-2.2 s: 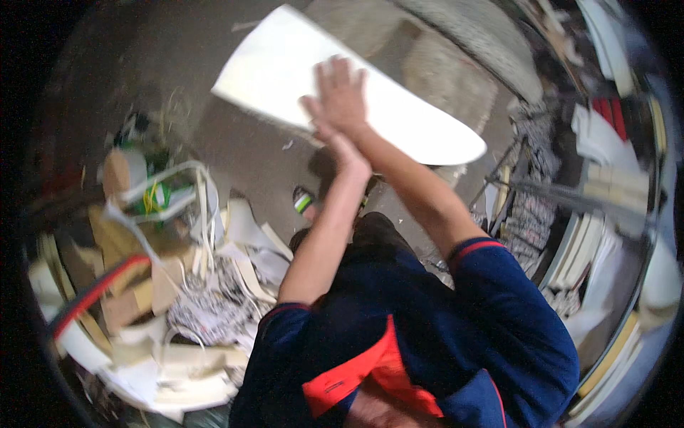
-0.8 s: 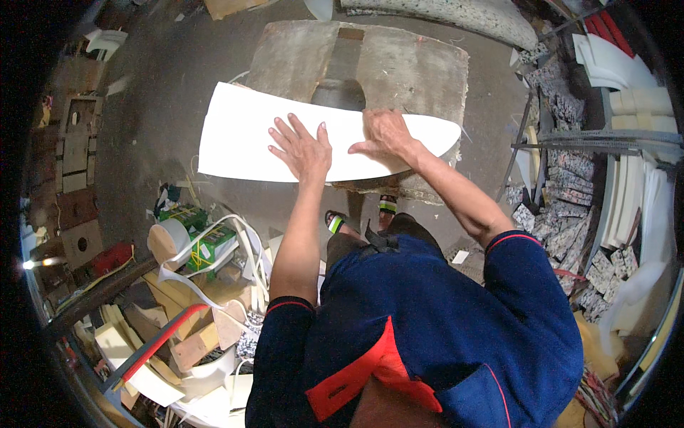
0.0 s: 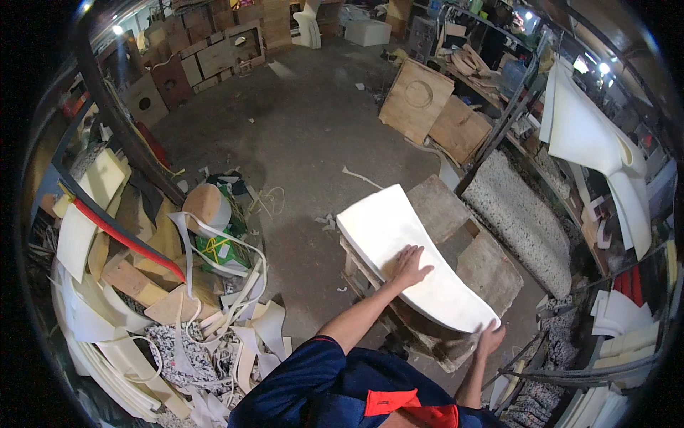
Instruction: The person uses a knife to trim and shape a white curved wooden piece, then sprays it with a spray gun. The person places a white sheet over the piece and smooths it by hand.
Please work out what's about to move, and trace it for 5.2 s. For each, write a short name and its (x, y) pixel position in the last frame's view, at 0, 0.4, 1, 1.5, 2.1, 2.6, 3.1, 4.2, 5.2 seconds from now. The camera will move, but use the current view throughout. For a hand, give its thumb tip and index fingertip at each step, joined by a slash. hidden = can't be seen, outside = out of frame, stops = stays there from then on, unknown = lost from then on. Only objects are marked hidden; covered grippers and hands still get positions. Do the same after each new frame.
white foam-covered curved piece: (411, 262) (420, 268) (402, 288) (417, 287) (365, 163) (314, 126) (293, 93) (309, 34) (300, 35)
left hand: (429, 265)/(417, 245) (372, 211)/(362, 202) (385, 207)/(377, 205) (388, 192)/(381, 186) (267, 105)/(273, 111) (236, 105)/(239, 111) (233, 88)/(233, 93) (261, 71)/(261, 75) (263, 53)/(262, 57)
right hand: (494, 318)/(502, 324) (498, 340)/(479, 333) (485, 344)/(471, 342) (487, 356)/(481, 342) (438, 163)/(439, 172) (366, 81)/(370, 90) (325, 46)/(331, 52) (302, 16)/(308, 10) (298, 18)/(303, 15)

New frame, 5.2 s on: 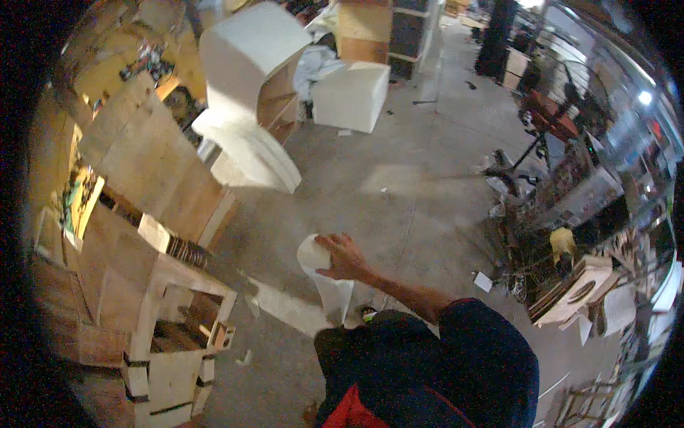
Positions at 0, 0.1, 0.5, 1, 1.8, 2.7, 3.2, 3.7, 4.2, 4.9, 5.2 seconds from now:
white foam-covered curved piece: (329, 278) (314, 266) (290, 218) (260, 195) (264, 171) (256, 171) (254, 170) (254, 170) (254, 170) hidden hidden
left hand: (308, 393)/(307, 392) (305, 394)/(306, 394) (247, 344)/(246, 349) (251, 322)/(248, 325) (252, 271)/(249, 275) (242, 277)/(243, 282) (208, 236)/(204, 239) (217, 221)/(215, 225) (289, 205)/(284, 207) (422, 265)/(416, 260) (505, 347)/(502, 342)
right hand: (321, 271)/(319, 240) (302, 257)/(294, 227) (262, 200)/(246, 183) (236, 163)/(222, 156) (251, 149)/(244, 140) (244, 152)/(248, 139) (332, 165)/(342, 171) (327, 273)/(328, 287) (353, 337)/(351, 347) (326, 386)/(313, 388) (387, 420)/(376, 417)

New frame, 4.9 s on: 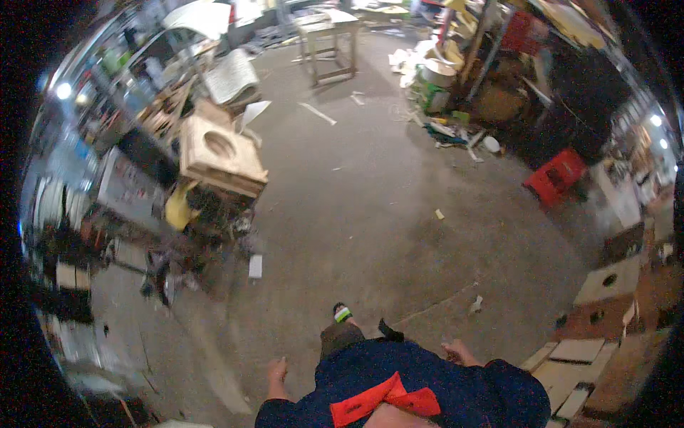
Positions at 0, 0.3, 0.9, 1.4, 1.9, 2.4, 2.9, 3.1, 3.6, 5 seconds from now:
left hand: (283, 359)/(282, 366) (299, 229)/(296, 236) (322, 194)/(316, 200) (339, 95)/(335, 98) (349, 88)/(344, 92) (355, 88)/(353, 94) (360, 27)/(356, 29) (357, 19)/(353, 19) (349, 23)/(348, 23) (353, 26)/(354, 27)
right hand: (441, 343)/(451, 345) (433, 279)/(437, 287) (456, 175)/(459, 185) (438, 150)/(442, 160) (440, 118)/(441, 124) (426, 57)/(427, 60) (430, 66)/(432, 69) (422, 57)/(425, 60) (398, 26)/(400, 29) (350, 24)/(351, 25)

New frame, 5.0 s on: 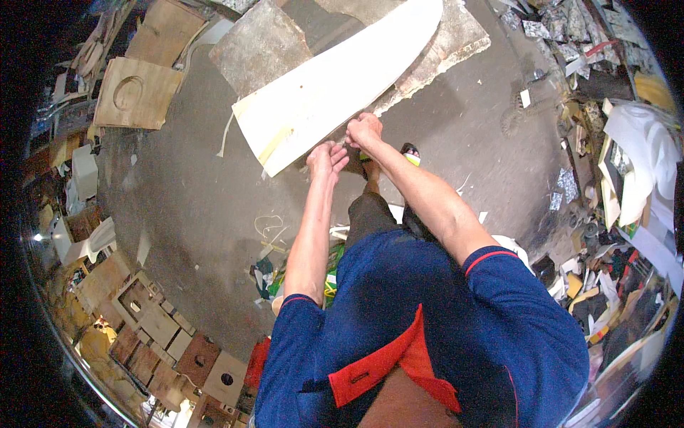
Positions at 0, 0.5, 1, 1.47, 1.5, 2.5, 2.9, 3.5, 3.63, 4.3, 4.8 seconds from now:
bare curved wooden piece: (337, 86) (337, 86) (345, 84) (347, 95) (348, 96) (410, 96) (408, 84) (404, 90) (412, 90) (405, 75) (422, 61)
left hand: (329, 142)/(333, 143) (265, 201)/(271, 203) (251, 133)/(271, 132) (253, 158)/(249, 157) (255, 160)/(248, 158) (312, 155)/(315, 156) (317, 123)/(303, 127) (313, 84)/(303, 92) (306, 96)/(303, 96) (287, 93)/(273, 97) (295, 118)/(284, 138)
right hand: (353, 123)/(350, 127) (420, 160)/(427, 160) (430, 138)/(434, 145) (427, 77)/(413, 94) (425, 75)/(411, 91) (467, 81)/(453, 95) (454, 86)/(461, 97) (459, 86)/(462, 97) (461, 80)/(455, 90) (453, 87)/(459, 90) (533, 138)/(534, 145)

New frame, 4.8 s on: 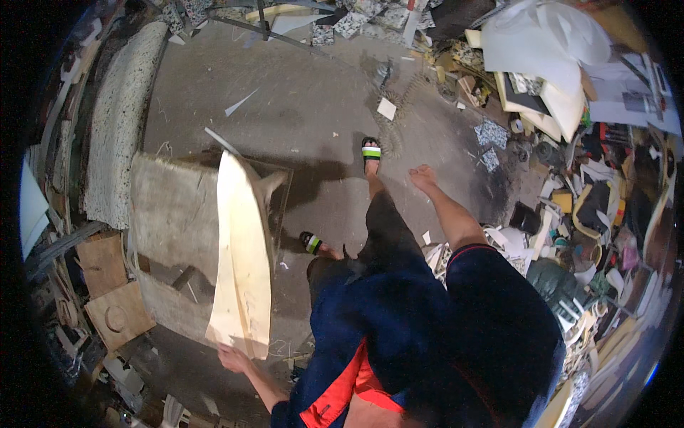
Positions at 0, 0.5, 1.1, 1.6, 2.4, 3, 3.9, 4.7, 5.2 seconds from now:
metal spray gun with coiled hose: (383, 72) (383, 72) (383, 72) (382, 77) (312, 123) (262, 131) (291, 159) (312, 202) (315, 290)
small white square scrap: (387, 108) (387, 108) (421, 101) hidden hidden hidden hidden hidden hidden
left hand: (219, 343)/(225, 349) (322, 343)/(322, 351) (354, 325)/(355, 331) (381, 312)/(382, 317) (416, 287)/(420, 289) (456, 260)/(461, 259) (441, 264)/(446, 264) (450, 261)/(454, 260) (434, 293)/(437, 290)
right hand: (405, 173)/(413, 174) (382, 120)/(394, 116) (416, 111)/(420, 111) (388, 81)/(392, 82) (327, 116)/(309, 107) (268, 129)/(264, 119) (292, 147)/(297, 142) (308, 190)/(308, 178) (307, 270)/(317, 257)

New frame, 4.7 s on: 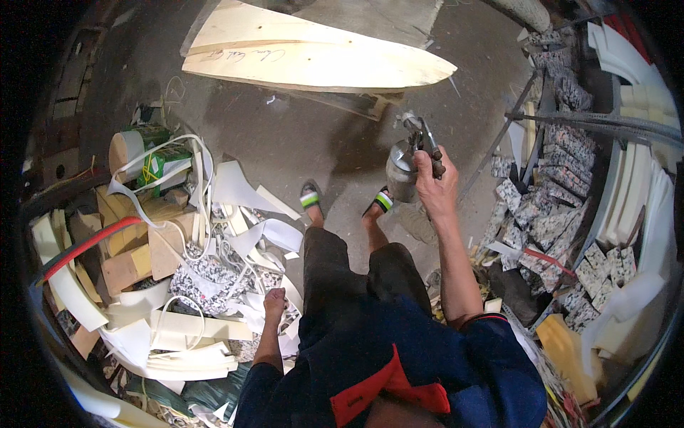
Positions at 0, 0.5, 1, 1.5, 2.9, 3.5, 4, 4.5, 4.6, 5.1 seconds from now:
metal spray gun with coiled hose: (411, 156) (326, 149) (262, 135) (218, 123) (305, 145) (414, 151) (451, 146) (375, 152) (343, 143) (236, 118)
left hand: (282, 288)/(283, 293) (244, 271)/(246, 275) (233, 273)/(237, 277) (232, 271)/(236, 275) (218, 238)/(220, 241) (228, 232)/(229, 237) (246, 238)/(248, 243) (243, 243)/(245, 246) (241, 243)/(244, 246) (232, 249)/(235, 252)
right hand: (416, 152)/(420, 151) (319, 137)/(329, 149) (244, 125)/(259, 129) (198, 111)/(214, 116) (295, 136)/(307, 144) (422, 137)/(420, 151) (458, 132)/(457, 143) (374, 136)/(380, 145) (335, 131)/(344, 139) (210, 108)/(229, 103)

